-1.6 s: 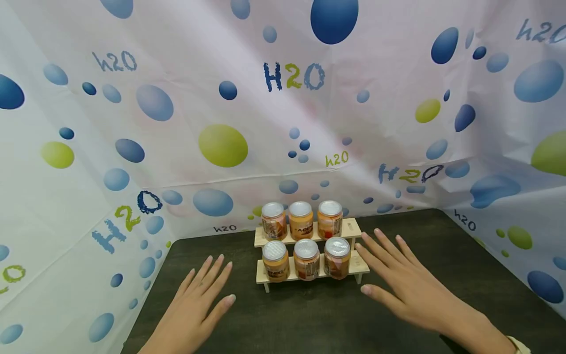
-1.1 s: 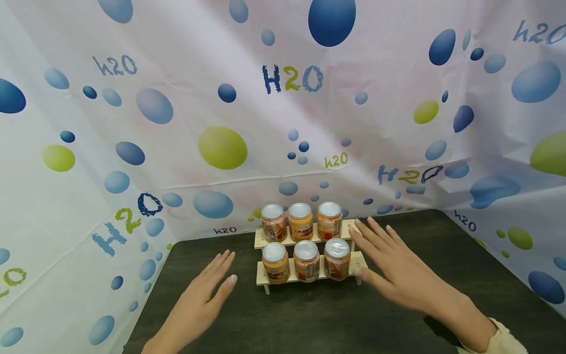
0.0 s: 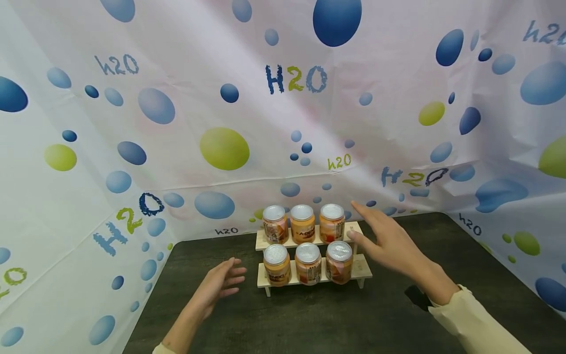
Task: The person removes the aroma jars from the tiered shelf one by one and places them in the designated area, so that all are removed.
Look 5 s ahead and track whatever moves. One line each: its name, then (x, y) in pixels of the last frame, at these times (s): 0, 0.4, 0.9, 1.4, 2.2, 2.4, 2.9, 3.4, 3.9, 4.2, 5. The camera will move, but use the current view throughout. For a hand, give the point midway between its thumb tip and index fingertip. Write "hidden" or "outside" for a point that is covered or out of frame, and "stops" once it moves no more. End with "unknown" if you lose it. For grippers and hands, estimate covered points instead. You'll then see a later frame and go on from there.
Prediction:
left hand: (237, 260) (248, 271) (257, 274) (262, 277) (264, 282) stops

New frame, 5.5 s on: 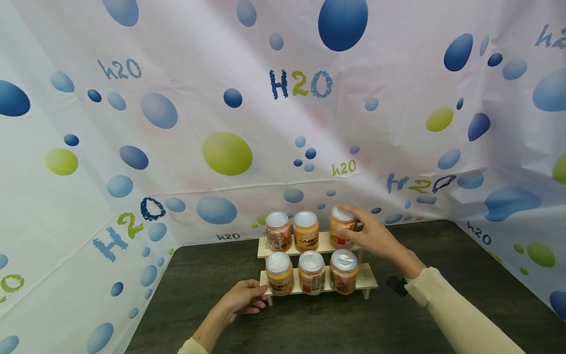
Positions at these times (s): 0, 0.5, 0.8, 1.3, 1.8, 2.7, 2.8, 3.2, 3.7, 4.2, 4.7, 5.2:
orange aroma jar with silver lid: (342, 226) (353, 225) (361, 225) (370, 225) (382, 228) (392, 235) (392, 237) (394, 246) (392, 256) (390, 261) stops
right hand: (338, 220) (349, 218) (357, 216) (367, 217) (378, 218) (387, 226) (388, 228) (389, 236) (386, 246) (383, 251) stops

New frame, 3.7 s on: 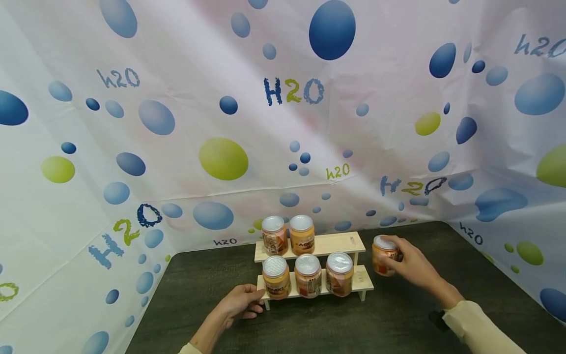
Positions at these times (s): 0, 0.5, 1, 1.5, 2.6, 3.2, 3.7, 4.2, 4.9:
right hand: (380, 247) (378, 252) (377, 255) (377, 255) (379, 259) (381, 242) (358, 224) (323, 220) (300, 227)

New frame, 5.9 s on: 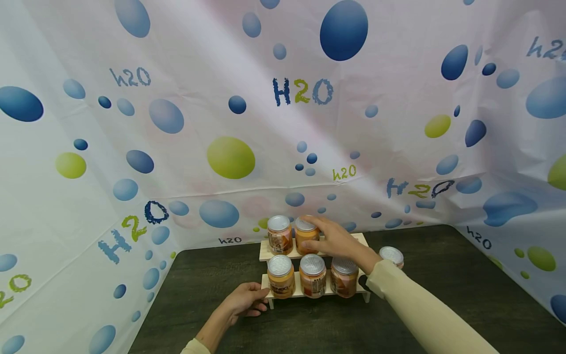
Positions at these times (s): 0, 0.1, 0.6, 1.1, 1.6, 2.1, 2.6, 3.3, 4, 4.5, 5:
yellow-orange aroma jar with silver lid: (307, 235) (307, 235) (307, 235) (307, 236) (307, 235) (307, 235) (307, 234) (323, 229) (354, 222) (373, 222) (394, 223)
right hand: (301, 231) (301, 230) (301, 230) (301, 231) (301, 231) (301, 230) (301, 229) (319, 222) (349, 215) (370, 215) (390, 215)

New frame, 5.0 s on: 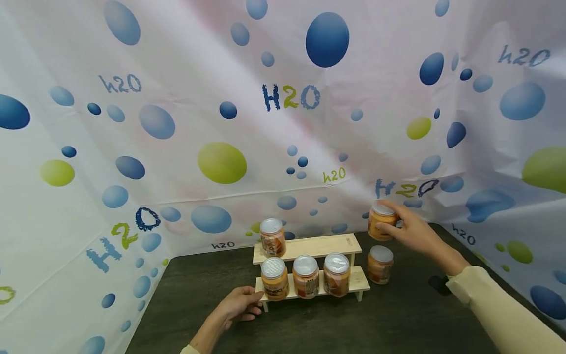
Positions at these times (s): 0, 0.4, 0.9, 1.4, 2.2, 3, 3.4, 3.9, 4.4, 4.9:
yellow-orange aroma jar with silver lid: (382, 221) (398, 223) (409, 231) (410, 243) (408, 258) stops
right hand: (378, 213) (396, 215) (406, 221) (409, 234) (403, 251) (404, 254) (406, 255) (405, 255) (412, 242) (393, 221)

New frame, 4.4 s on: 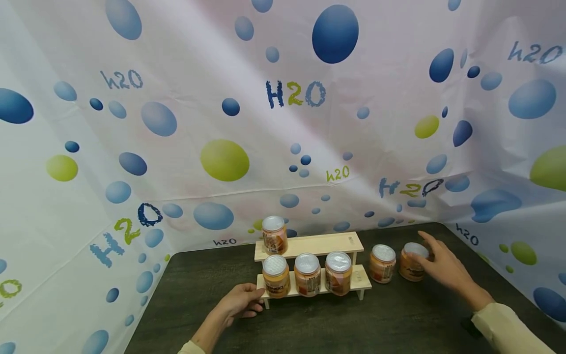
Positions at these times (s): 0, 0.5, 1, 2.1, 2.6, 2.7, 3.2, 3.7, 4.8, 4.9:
peach-brown aroma jar with silver lid: (275, 235) (275, 235) (275, 235) (275, 235) (275, 236) (275, 236) (275, 236) (275, 236) (291, 228) (293, 227)
right hand: (415, 242) (396, 220) (346, 216) (278, 224) (267, 228) (267, 229) (265, 229) (265, 229) (282, 220) (285, 218)

